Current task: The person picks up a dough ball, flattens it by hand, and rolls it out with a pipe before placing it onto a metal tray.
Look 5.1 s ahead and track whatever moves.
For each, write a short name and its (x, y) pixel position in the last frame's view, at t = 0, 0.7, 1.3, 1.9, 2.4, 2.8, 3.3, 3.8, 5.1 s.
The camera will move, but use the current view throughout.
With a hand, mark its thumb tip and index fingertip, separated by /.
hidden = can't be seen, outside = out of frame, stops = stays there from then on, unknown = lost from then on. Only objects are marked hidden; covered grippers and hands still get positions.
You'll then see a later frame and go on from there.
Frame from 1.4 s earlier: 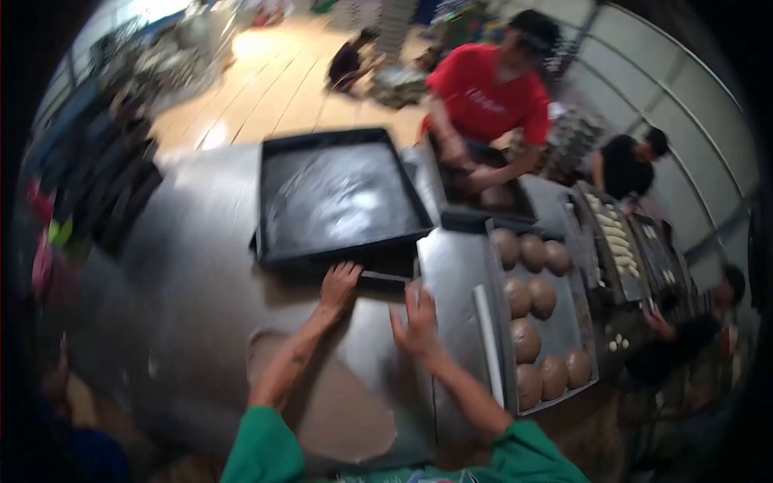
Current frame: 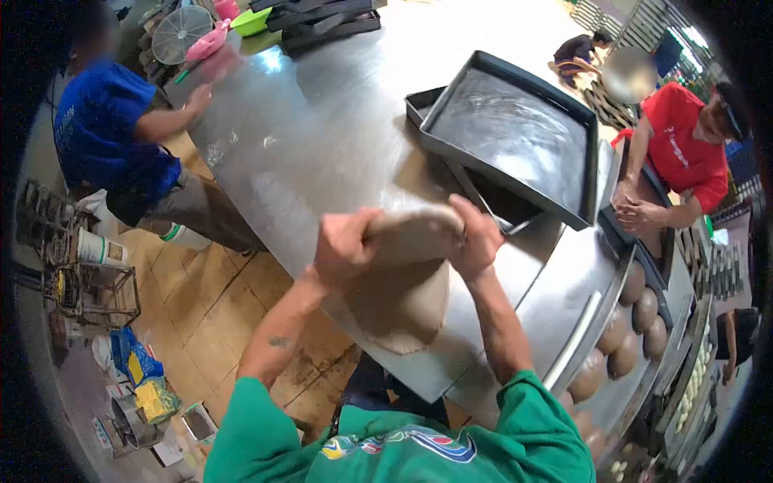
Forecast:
flattened brown dough sheet: (401, 275) (591, 48) (553, 85) (520, 133) stops
brown dough ball: (623, 355) (623, 355) (623, 355) (623, 355) (623, 355) (624, 354) (646, 392) (665, 424) (382, 256)
left hand: (384, 222)/(383, 213) outside (571, 21)/(556, 17) (454, 54)/(449, 61) (546, 379)/(538, 377) (505, 425)/(501, 419) (619, 418)/(610, 413) (682, 424)/(676, 398) (396, 338)/(394, 333)

